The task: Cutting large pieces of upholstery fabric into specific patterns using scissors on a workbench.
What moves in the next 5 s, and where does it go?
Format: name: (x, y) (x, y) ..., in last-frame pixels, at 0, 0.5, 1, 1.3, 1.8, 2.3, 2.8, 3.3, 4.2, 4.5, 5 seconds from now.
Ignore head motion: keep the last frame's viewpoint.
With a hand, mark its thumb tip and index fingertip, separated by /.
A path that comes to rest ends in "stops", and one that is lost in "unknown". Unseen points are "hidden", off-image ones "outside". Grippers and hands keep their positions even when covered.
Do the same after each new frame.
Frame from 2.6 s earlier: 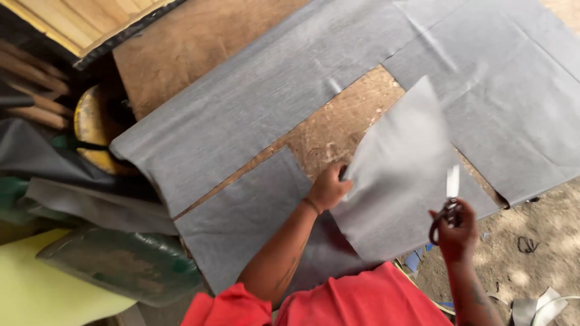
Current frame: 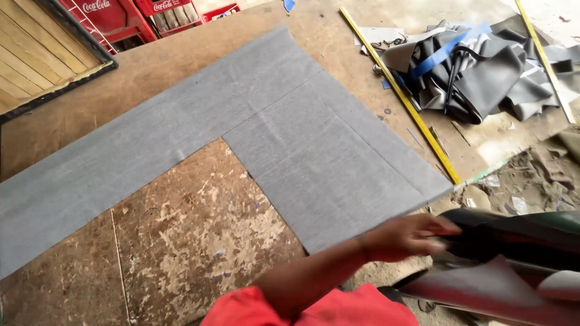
scissors with dark red handles: hidden hidden hidden (429, 147) (417, 196) (429, 176) (440, 172) (411, 89) (359, 71) (358, 72) (355, 76)
large grey fabric sheet: (195, 113) (195, 113) (195, 113) (195, 113) (210, 110) (203, 124) (220, 117) stops
cut grey fabric panel: (507, 263) (410, 99) (369, 30) (354, 5) stops
left hand: (436, 250)/(449, 235) (303, 258)/(302, 257) (367, 294)/(362, 298) (334, 279)/(324, 292) (300, 264)/(303, 276) (311, 281)/(309, 296) (329, 263)/(318, 266) (359, 140)/(350, 138) (358, 135)/(340, 138) stops

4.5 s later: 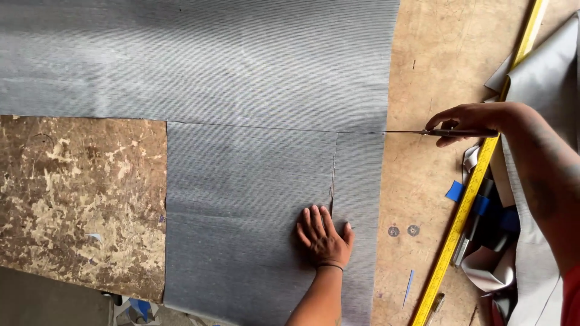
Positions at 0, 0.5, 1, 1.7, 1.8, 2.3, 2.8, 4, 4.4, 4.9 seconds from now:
scissors with dark red handles: (440, 133) (431, 133) (431, 134) (426, 134) (423, 135) (419, 134) (405, 133) (386, 132) stops
right hand: (437, 146)/(425, 133) (431, 144)/(417, 135) (435, 137)/(418, 135) (423, 145)/(414, 139) (419, 144)/(410, 140) (414, 146)/(408, 140) (400, 145)/(399, 141) (378, 144)/(378, 138) stops

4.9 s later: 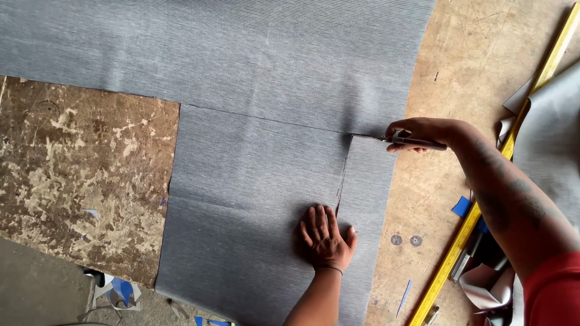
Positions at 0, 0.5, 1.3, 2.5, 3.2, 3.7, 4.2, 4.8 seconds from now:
scissors with dark red handles: (398, 140) (389, 140) (380, 137) (343, 131) (327, 128) (312, 127) (297, 125) (291, 124)
left hand: (352, 227)/(329, 208) (352, 227)/(329, 208) (353, 225)/(329, 206) (353, 226)/(329, 207) (353, 226)/(329, 207) (353, 226)/(330, 206) (352, 226)/(331, 207) (330, 214)/(320, 196)
right hand: (391, 152)/(389, 147) (384, 147)/(381, 146) (379, 139)/(372, 142) (338, 136)/(342, 137) (316, 139)/(326, 135) (299, 137)/(310, 133) (284, 134)/(296, 130) (281, 132)/(287, 124)

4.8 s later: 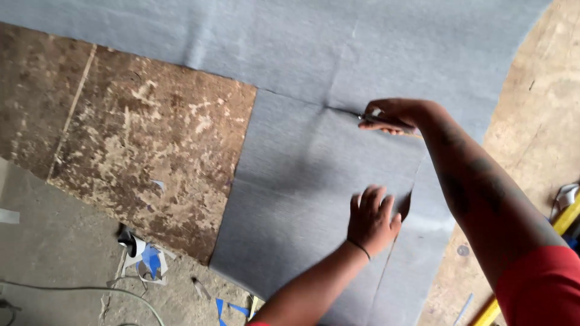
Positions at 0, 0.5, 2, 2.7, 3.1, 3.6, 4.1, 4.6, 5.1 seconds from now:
scissors with dark red handles: (372, 119) (359, 118) (332, 107) (327, 106) (398, 142) (456, 313) (456, 320) stops
square grey fabric panel: hidden hidden hidden hidden (310, 204) (310, 204) (309, 187) (308, 196) (303, 205)
narrow grey fabric strip: (421, 240) (421, 240) (421, 240) (421, 240) (421, 240) (421, 240) (417, 256) (445, 297) (445, 297)
left hand: (397, 214)/(390, 195) (376, 195)/(372, 168) (377, 195)/(372, 167) (377, 195)/(372, 167) (377, 197)/(372, 169) (297, 190)/(286, 180) (248, 226)/(235, 225) (240, 233)/(210, 223) (235, 253)/(229, 229)
right hand: (362, 126)/(365, 118) (349, 127)/(355, 121) (320, 114)/(328, 110) (314, 114)/(322, 107) (388, 153)/(393, 137) (438, 324)/(464, 312) (372, 295)/(395, 277) (358, 274)/(383, 259) (348, 281)/(362, 270)

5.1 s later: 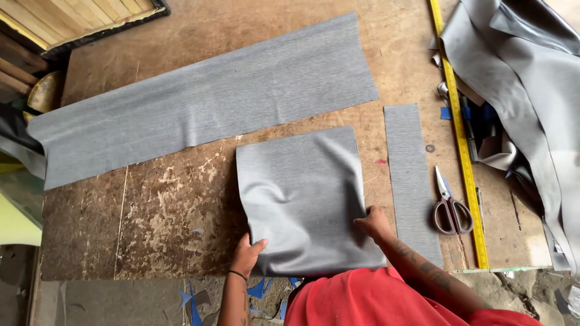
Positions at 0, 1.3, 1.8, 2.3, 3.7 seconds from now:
square grey fabric panel: (304, 201) (553, 122) (529, 127) (563, 128) (554, 130)
narrow grey fabric strip: (410, 181) (410, 181) (404, 184) (414, 195) hidden
left hand: (265, 239)/(256, 231) (440, 92)/(431, 105) (420, 227)/(400, 196) (418, 222)/(416, 209) (354, 288)/(348, 291)
right hand: (357, 222)/(364, 212) (579, 98)/outside (551, 178)/(568, 152) (576, 168)/outside unknown

